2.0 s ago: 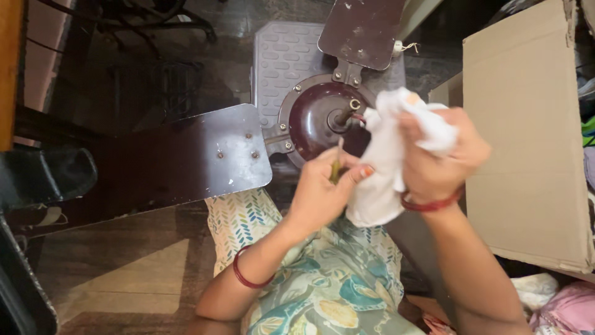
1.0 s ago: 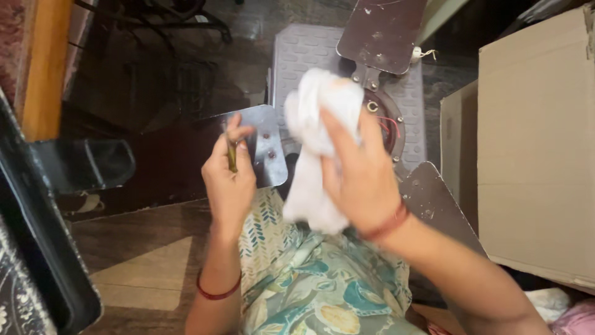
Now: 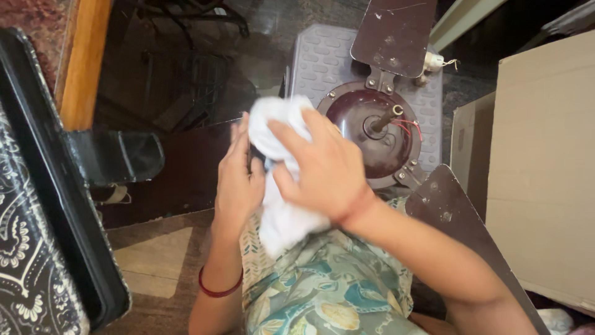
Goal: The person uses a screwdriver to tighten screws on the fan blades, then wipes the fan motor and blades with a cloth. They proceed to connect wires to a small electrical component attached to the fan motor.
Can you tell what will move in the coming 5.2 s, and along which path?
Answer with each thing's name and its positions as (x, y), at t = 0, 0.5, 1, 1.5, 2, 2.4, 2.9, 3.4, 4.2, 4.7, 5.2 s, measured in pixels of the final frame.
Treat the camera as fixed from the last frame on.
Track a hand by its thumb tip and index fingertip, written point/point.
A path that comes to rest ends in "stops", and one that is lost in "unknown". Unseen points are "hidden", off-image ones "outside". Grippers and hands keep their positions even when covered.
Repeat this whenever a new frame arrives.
white cloth: (279, 158) (302, 165) (332, 151) (386, 179) (381, 176) (363, 197) (338, 125) (315, 105) (307, 84) stops
yellow-handled screwdriver: (261, 152) (262, 155) (264, 160) (267, 166) (270, 160) hidden hidden hidden hidden (346, 125) (337, 126)
white cylindrical capacitor with wires: (433, 62) (433, 62) (433, 62) (433, 62) (433, 62) (433, 62) (433, 62) (421, 67) (444, 116) (429, 118) (418, 125)
left hand: (252, 158)/(248, 120) (263, 171)/(271, 143) (269, 175)/(281, 137) (268, 170)/(280, 136) (273, 168)/(281, 135) (318, 201)/(315, 155) (301, 100)/(308, 68) (319, 73)/(314, 45) (367, 113)/(367, 89) (371, 138)/(365, 124) (360, 143)/(361, 130)
right hand: (284, 168)/(272, 126) (295, 220)/(290, 169) (337, 188)/(316, 154) (396, 198)/(386, 164) (376, 196)/(377, 153) (373, 215)/(362, 174) (461, 102)/(453, 87) (407, 100)/(421, 61) (477, 93)/(423, 101) (457, 99)/(429, 109) (447, 105)/(410, 111)

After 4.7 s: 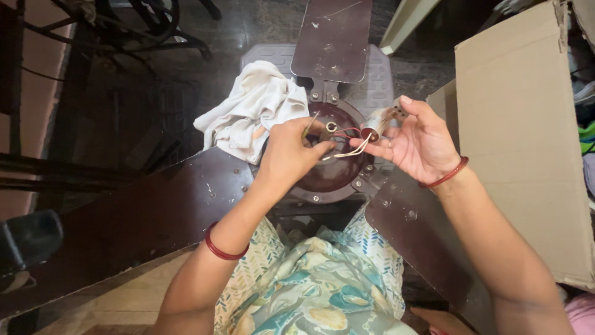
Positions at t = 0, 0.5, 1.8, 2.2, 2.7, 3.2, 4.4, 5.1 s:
yellow-handled screwdriver: (306, 136) (298, 137) (290, 141) (264, 158) (268, 168) (262, 183) (271, 200) (238, 135)
white cylindrical capacitor with wires: (376, 126) (369, 132) (351, 148) (383, 154) (339, 160) (334, 161) (314, 180) (261, 175)
left hand: (332, 146)/(325, 132) (324, 151)/(323, 138) (311, 148)/(316, 135) (290, 149)/(292, 140) (305, 170)/(299, 146) (299, 172)/(284, 147) (280, 163)/(283, 150) (268, 130)/(271, 129)
right hand: (408, 97)/(383, 110) (401, 103)/(368, 113) (384, 147)/(363, 139) (392, 190)/(392, 162) (346, 197)/(349, 169) (350, 200)/(351, 151) (317, 221)/(315, 195) (298, 166)/(291, 149)

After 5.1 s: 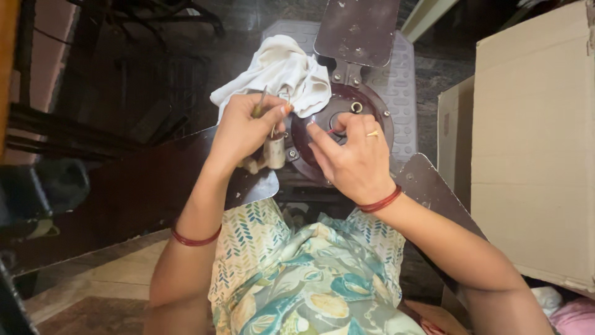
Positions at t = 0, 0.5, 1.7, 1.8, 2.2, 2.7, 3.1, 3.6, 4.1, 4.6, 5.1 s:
yellow-handled screwdriver: (257, 110) hidden hidden hidden hidden (249, 141) (250, 139) (251, 141) (262, 135) (264, 135) (279, 123)
white cylindrical capacitor with wires: (275, 153) (284, 146) (284, 158) (285, 159) (288, 165) (288, 169) (289, 165) (290, 167) (294, 170) (296, 171) (299, 166)
left hand: (287, 107)/(290, 108) (300, 105)/(290, 90) (308, 119)/(308, 112) (309, 119)/(308, 112) (314, 125)/(310, 119) (327, 129)/(327, 123) (335, 135)/(338, 122) (337, 137)/(340, 129) (344, 141)/(340, 133) (339, 135)/(340, 137) (338, 137)/(339, 134)
right hand: (316, 146)/(312, 127) (328, 143)/(330, 136) (345, 156)/(348, 148) (344, 160)/(346, 153) (349, 149)/(348, 135) (351, 139)/(347, 129) (363, 124)/(358, 120) (360, 110)/(359, 105) (365, 101)/(364, 99) (372, 94)/(370, 93) (365, 137)/(361, 130)

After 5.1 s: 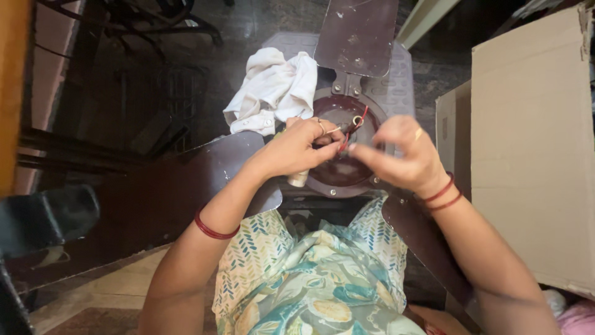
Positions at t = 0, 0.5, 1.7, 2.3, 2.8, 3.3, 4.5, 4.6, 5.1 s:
yellow-handled screwdriver: (277, 136) hidden (279, 143) (278, 143) (271, 156) (273, 157) (270, 164) stops
white cylindrical capacitor with wires: (297, 178) (296, 183) (294, 185) (294, 185) (292, 196) (292, 200) (294, 204) stops
brown ceiling fan: (341, 141) (341, 141) (341, 141) (341, 141) (343, 158) (341, 166) stops
grey plastic stool: (337, 105) (337, 105) (337, 105) (332, 119) (328, 128) (331, 133) (331, 125) stops
left hand: (335, 148)/(336, 146) (333, 155)/(337, 148) (352, 152)/(335, 160) (349, 150)/(328, 164) (347, 159)/(324, 172) (352, 167)/(329, 179) (357, 168)/(326, 181) stops
right hand: (361, 149)/(357, 143) (355, 166)/(340, 156) (364, 121)/(360, 122) (395, 55)/(390, 49) (385, 63)/(385, 55) (411, 61)/(421, 47) (374, 145)/(377, 140) (375, 143)/(375, 137) (369, 145)/(377, 139)

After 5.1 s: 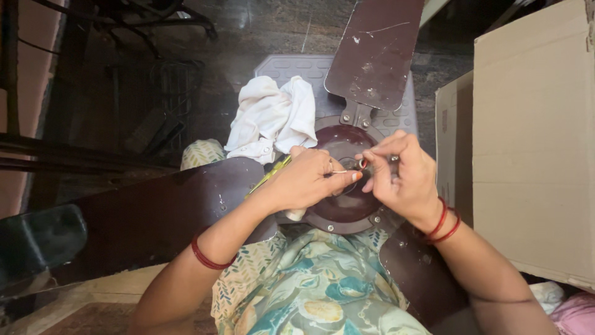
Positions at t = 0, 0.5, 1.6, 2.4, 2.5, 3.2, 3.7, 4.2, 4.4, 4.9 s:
yellow-handled screwdriver: (271, 173) (268, 176) (267, 175) (281, 159) stops
left hand: (354, 177)/(327, 192) (355, 176)/(336, 189) (348, 177)/(352, 155) (340, 174)/(349, 156) (338, 175)/(349, 156) (340, 183)/(351, 157) (338, 179)/(350, 157) stops
right hand: (369, 154)/(377, 149) (368, 159)/(362, 159) (363, 167)/(361, 164) (374, 177)/(372, 170) (375, 178)/(373, 173) (367, 189)/(362, 183) (358, 180)/(368, 180) (365, 181)/(364, 175) (366, 181)/(362, 178) (357, 184)/(360, 177)

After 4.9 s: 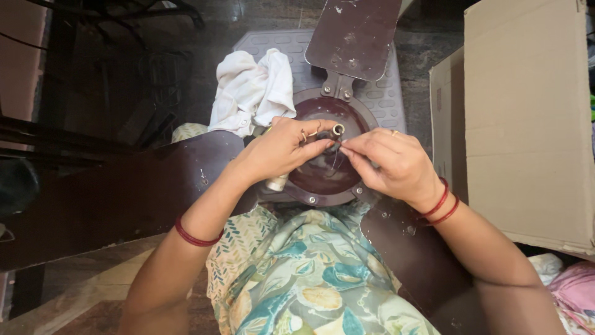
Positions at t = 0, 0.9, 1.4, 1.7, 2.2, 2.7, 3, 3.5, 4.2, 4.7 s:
yellow-handled screwdriver: (266, 130) hidden hidden hidden hidden hidden hidden hidden hidden (243, 160)
white cylindrical capacitor with wires: (276, 182) (277, 182) (282, 179) (282, 178) (285, 182) (286, 180) (286, 180) (293, 178) (294, 169) (295, 178)
left hand: (328, 145)/(337, 124) (330, 146)/(330, 134) (334, 126)/(311, 141) (333, 125)/(314, 142) (333, 127)/(320, 142) (337, 137)/(331, 143) (337, 133)/(333, 141) (333, 126)/(344, 129) (329, 133)/(326, 121) (339, 139)/(336, 127)
right hand: (347, 153)/(349, 144) (339, 123)/(343, 116) (347, 134)/(343, 117) (355, 155)/(348, 146) (353, 128)/(345, 121) (341, 119)/(335, 119) (338, 118)/(330, 116) (348, 153)/(349, 145) (352, 140)/(355, 128) (342, 116)/(340, 109)

